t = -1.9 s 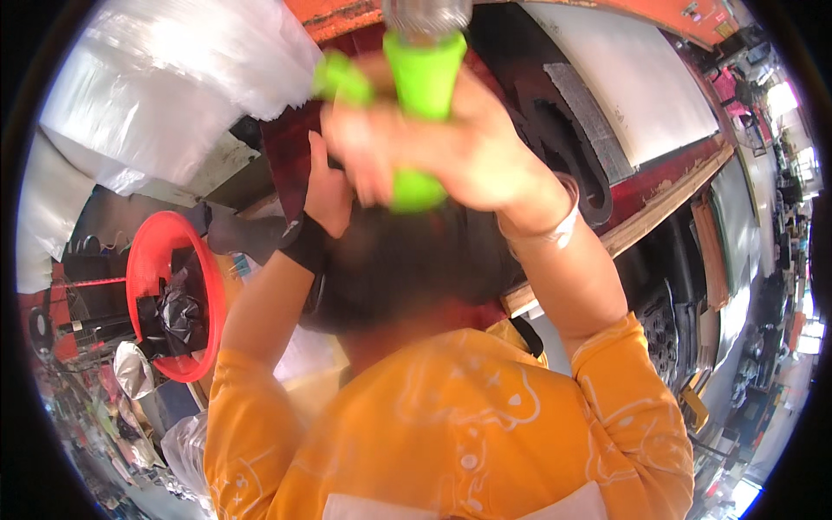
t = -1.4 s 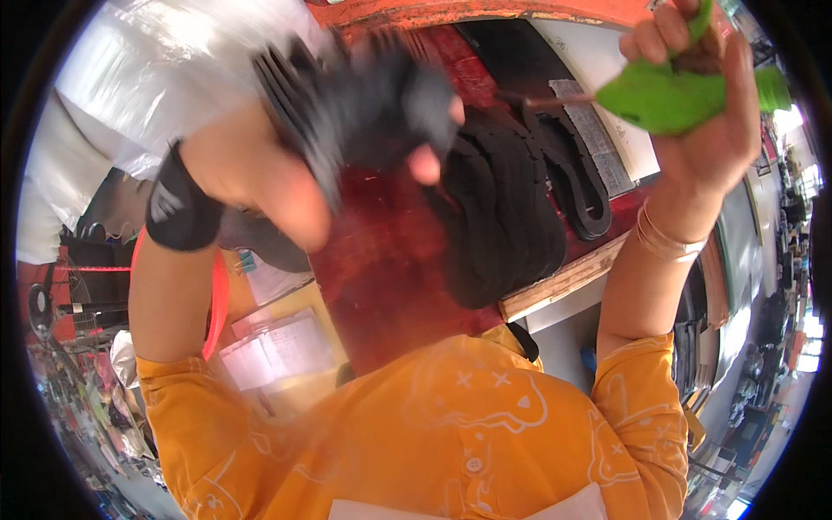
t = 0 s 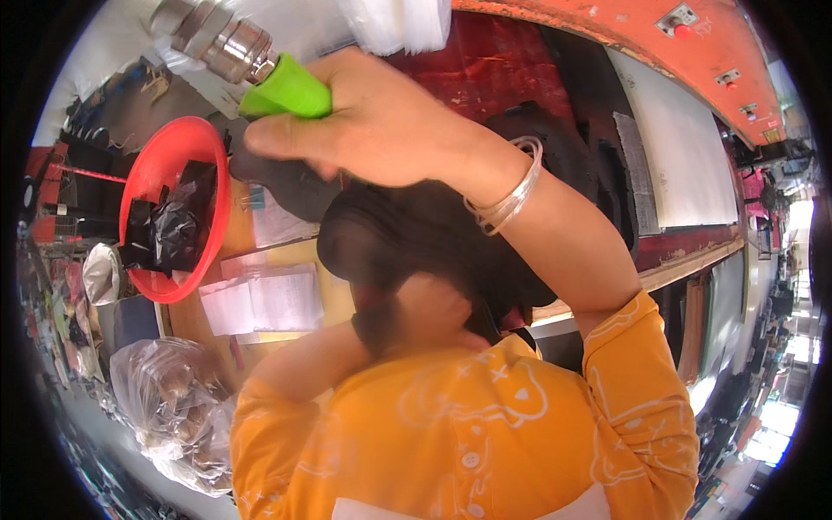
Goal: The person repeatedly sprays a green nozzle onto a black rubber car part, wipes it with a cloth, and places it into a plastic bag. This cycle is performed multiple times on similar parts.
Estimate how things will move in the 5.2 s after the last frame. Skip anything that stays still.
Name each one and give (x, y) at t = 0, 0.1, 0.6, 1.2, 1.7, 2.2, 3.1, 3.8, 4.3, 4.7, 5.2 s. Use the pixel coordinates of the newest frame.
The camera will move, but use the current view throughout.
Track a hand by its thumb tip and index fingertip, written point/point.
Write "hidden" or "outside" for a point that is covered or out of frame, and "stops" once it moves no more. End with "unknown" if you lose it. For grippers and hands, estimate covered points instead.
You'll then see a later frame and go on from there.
green air blow gun: (293, 97) (261, 148) (334, 97) (448, 20) (354, 51) (377, 82) (589, 96) hidden hidden (655, 172) (539, 136)
stack of black rubber cutouts: (397, 247) (398, 253) (409, 259) (414, 226) (411, 238) (413, 248) (411, 247) (377, 114) (379, 35) (382, 183) (385, 198)
left hand: (468, 339)/(453, 300) (466, 336)/(452, 301) (500, 327)/(501, 296) (494, 330)/(504, 296) (516, 342)/(521, 303) (497, 330)/(511, 295) (473, 346)/(483, 286) (176, 123)/outside (363, 46)/outside (431, 296)/(460, 222) (453, 319)/(425, 243)
right hand: (254, 148)/(282, 151) (238, 192)/(266, 191) (264, 167)/(302, 177) (393, 40)/(408, 43) (310, 87)/(325, 96) (339, 134)/(376, 142) (536, 83)/(497, 121) unknown

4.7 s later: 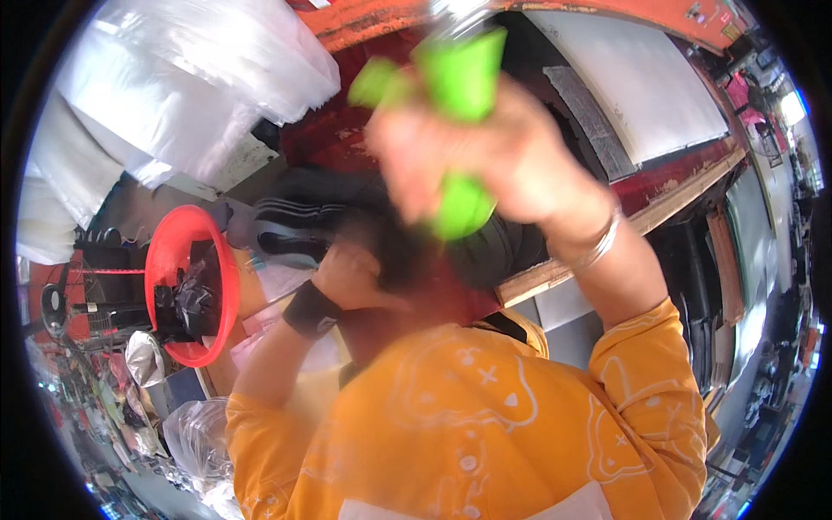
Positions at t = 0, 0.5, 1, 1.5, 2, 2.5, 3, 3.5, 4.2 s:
green air blow gun: (462, 123) (386, 143) (315, 159) (372, 126) (198, 221) (231, 160) (327, 107) outside hidden
stack of black rubber cutouts: (331, 221) (336, 233) (326, 260) (347, 247) (354, 270) (362, 261) (357, 249) (317, 217) (285, 185)
left hand: (407, 307)/(411, 234) (424, 324)/(387, 261) (408, 297)/(388, 242) (433, 327)/(409, 273) (446, 309)/(431, 280) (454, 317)/(442, 278) (438, 328)/(428, 275) (258, 270)/(333, 161) (165, 204)/(265, 88)
right hand: (364, 117)/(379, 139) (328, 181)/(349, 190) (284, 222)/(299, 211) (310, 137)/(339, 141) (190, 258)/(209, 245) (197, 195)/(221, 194) (281, 152)/(307, 148) unknown

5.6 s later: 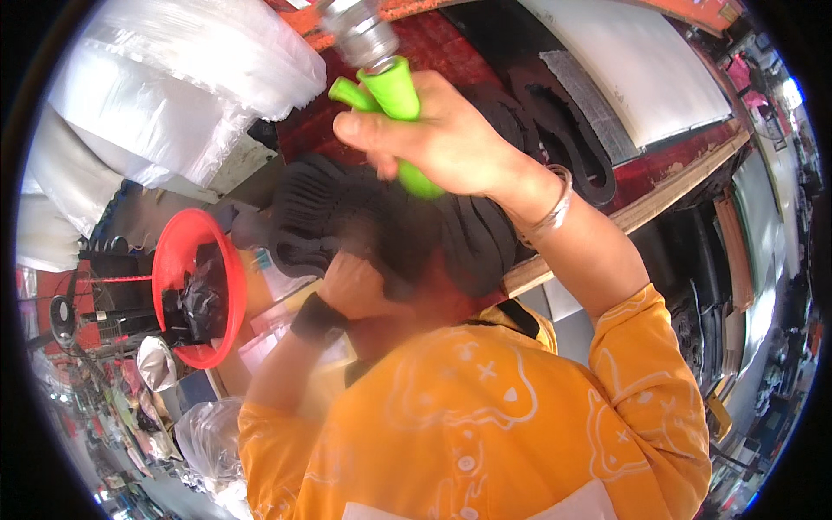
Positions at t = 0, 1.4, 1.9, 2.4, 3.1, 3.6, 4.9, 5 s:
green air blow gun: (400, 110) (648, 151) (446, 124) (298, 211) (478, 113) (440, 40) (264, 146) (257, 152)
stack of black rubber cutouts: (345, 221) (339, 226) (360, 223) (355, 183) (373, 213) (352, 179) (370, 261) (373, 266)
left hand: (418, 317)/(393, 244) (232, 165)/(314, 135) (291, 132)/(358, 107) (269, 145)/(341, 126) (296, 136)/(355, 119) (236, 147)/(348, 89) (446, 344)/(441, 297) (448, 340)/(445, 297)
right hand: (330, 137)/(354, 150) (749, 76)/(650, 89) (331, 96)/(340, 143) (217, 227)/(244, 227) (359, 109)/(371, 128) unknown

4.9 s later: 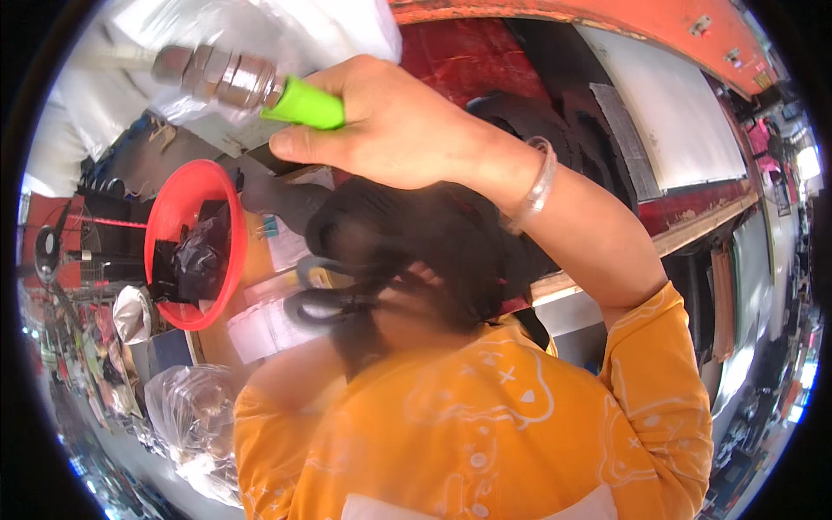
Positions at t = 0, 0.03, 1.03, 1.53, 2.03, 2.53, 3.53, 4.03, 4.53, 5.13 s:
green air blow gun: (309, 107) (300, 111) (284, 187) (338, 92) (627, 22) (426, 67) stops
stack of black rubber cutouts: (397, 247) (399, 252) (417, 286) (412, 252) (329, 148) (309, 218) (379, 206) (390, 264) (388, 261) (376, 259)
left hand: (460, 342)/(461, 295) (464, 339)/(465, 296) (501, 323)/(511, 298) (484, 322)/(490, 298) (176, 155)/(337, 49) (150, 243)/(394, 222) (358, 272)/(327, 240) (360, 314)/(326, 283) (356, 317)/(312, 287) (363, 308)/(311, 294)
right hand: (270, 151)/(308, 164) (251, 163)/(292, 174) (224, 244)/(251, 235) (262, 164)/(294, 161) unknown

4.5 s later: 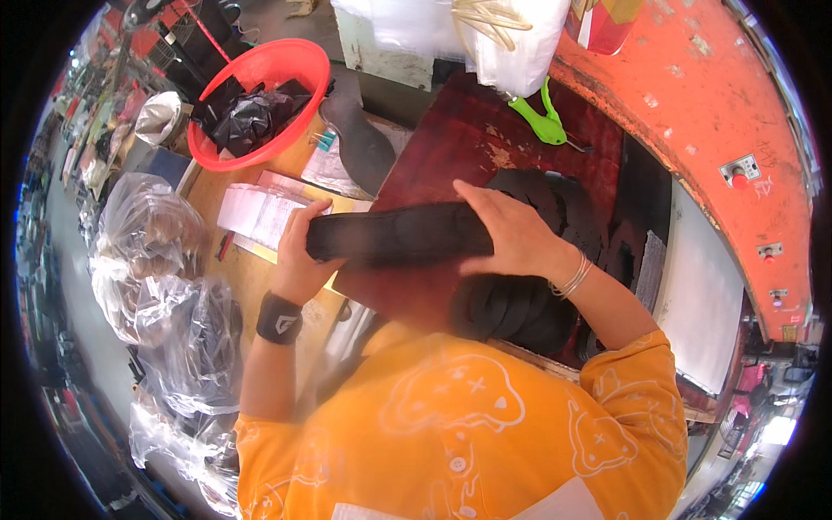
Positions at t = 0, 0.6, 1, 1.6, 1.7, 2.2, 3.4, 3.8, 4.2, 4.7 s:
stack of black rubber cutouts: (400, 234) (393, 225) (397, 230) (174, 209) (135, 210) (140, 291) (258, 339) (255, 360) (253, 327) (259, 337)
clear plastic bag of black parts: (191, 331) (191, 331) (191, 331) (191, 331) (191, 331) (191, 331) (232, 335) (238, 329) (245, 329) (234, 341)
left hand: (339, 257)/(328, 205) (350, 255)/(321, 210) (351, 261)/(316, 223) (88, 236)/(98, 214) (70, 219)/(83, 197) (110, 323)/(110, 316) (270, 347)/(255, 344) (301, 320)/(293, 307) (298, 336)/(286, 329) (276, 386)/(266, 371)
right hand: (467, 254)/(460, 189) (459, 228)/(450, 183) (469, 237)/(453, 189) (274, 167)/(262, 137) (264, 150)/(242, 146) (179, 250)/(154, 253) (228, 314)/(240, 319) (232, 327)/(238, 338) (246, 302)/(252, 299) (256, 320)/(267, 307)

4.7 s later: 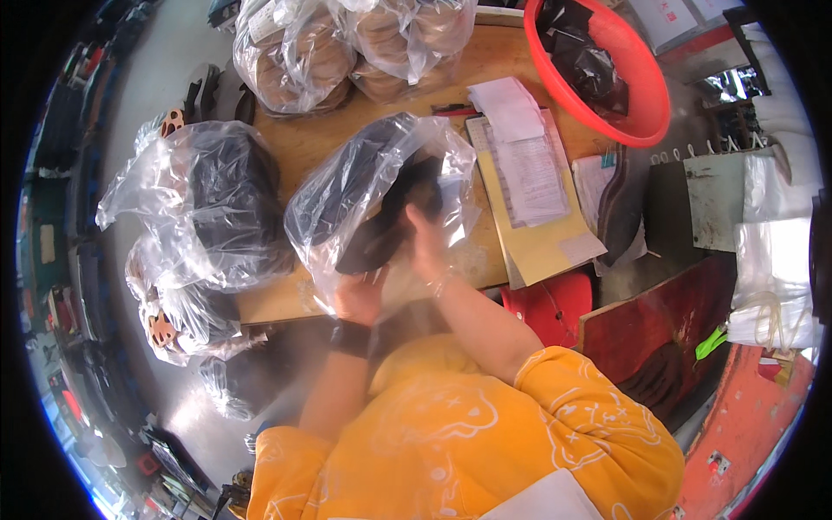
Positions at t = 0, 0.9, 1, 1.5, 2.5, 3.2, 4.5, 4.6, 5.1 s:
stack of black rubber cutouts: (390, 218) (364, 187) (368, 197) hidden hidden hidden hidden hidden hidden
pile of black rubber cutouts: (654, 377) (654, 377) (654, 377) (654, 377) (661, 429) (661, 426) (664, 406) (666, 409) (680, 399)
clear plastic bag of black parts: (370, 201) (386, 180) (387, 189) (459, 255) (622, 289) hidden hidden hidden hidden
left hand: (358, 278)/(357, 251) (326, 223)/(335, 221) (310, 206)/(314, 201) (421, 254)/(426, 224) (653, 375)/(670, 346) (713, 415)/(689, 459) (711, 406)/(677, 446) (717, 401)/(684, 442) (732, 378)/(702, 419)
right hand: (411, 206)/(419, 199) (385, 248)/(386, 229) (415, 277)/(416, 255) (648, 436)/(657, 437) (656, 393)/(673, 383) (686, 473)/(723, 445) (688, 452)/(722, 429) (693, 454)/(724, 432) (695, 443)/(740, 433)

